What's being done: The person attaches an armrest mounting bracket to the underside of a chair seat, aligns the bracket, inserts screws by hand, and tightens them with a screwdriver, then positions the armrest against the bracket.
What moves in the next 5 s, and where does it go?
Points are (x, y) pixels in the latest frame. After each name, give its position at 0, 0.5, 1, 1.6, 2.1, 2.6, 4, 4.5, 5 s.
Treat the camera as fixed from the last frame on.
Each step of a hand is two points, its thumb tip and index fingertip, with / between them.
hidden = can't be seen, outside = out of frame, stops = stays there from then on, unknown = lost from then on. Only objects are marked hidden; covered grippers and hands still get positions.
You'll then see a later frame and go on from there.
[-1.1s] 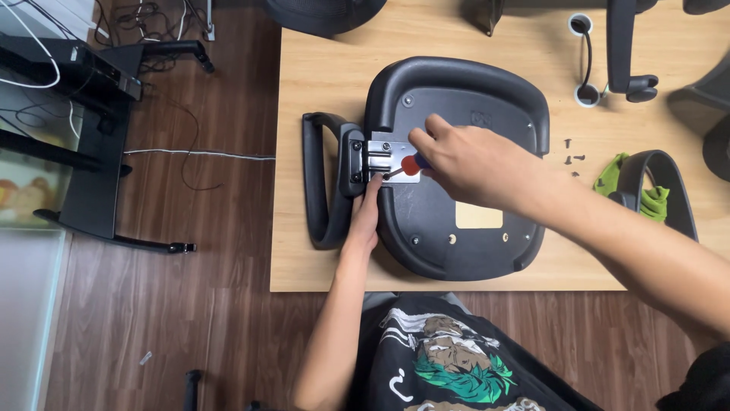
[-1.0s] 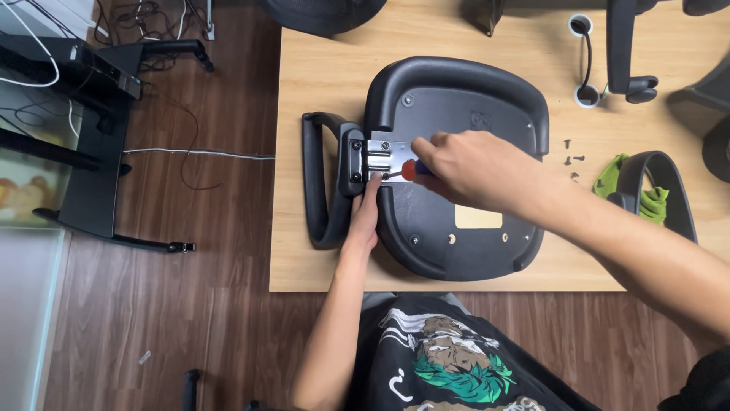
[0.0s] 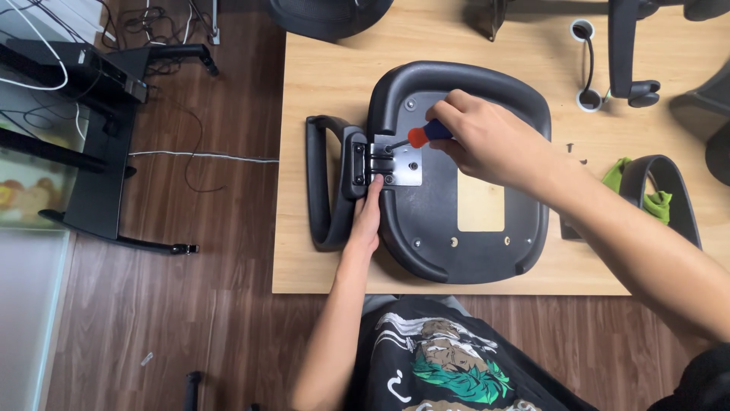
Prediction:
left hand: (378, 179)/(383, 176) (379, 179)/(385, 178) (381, 179)/(389, 180) (382, 181)/(390, 179) (382, 182)/(388, 176) (382, 182)/(387, 177) (383, 179)/(387, 176) (383, 181)/(385, 174) (343, 183)/(385, 176)
right hand: (435, 150)/(436, 121) (433, 138)/(447, 114) (431, 138)/(459, 126) (409, 121)/(428, 108) (422, 118)/(446, 104) (420, 123)/(444, 108) (424, 149)/(431, 124) (428, 153)/(427, 121) (424, 136)/(422, 107)

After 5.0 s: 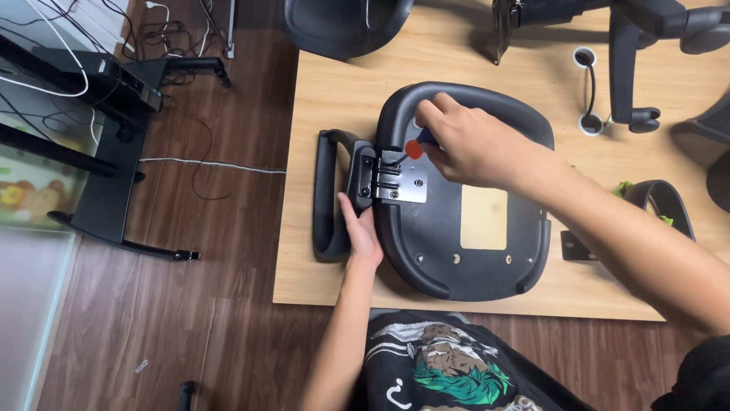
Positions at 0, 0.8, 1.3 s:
red and blue screwdriver: (415, 148) (425, 151) (419, 182)
right hand: (427, 153)/(426, 125) (440, 151)/(441, 126) (430, 183)/(440, 165)

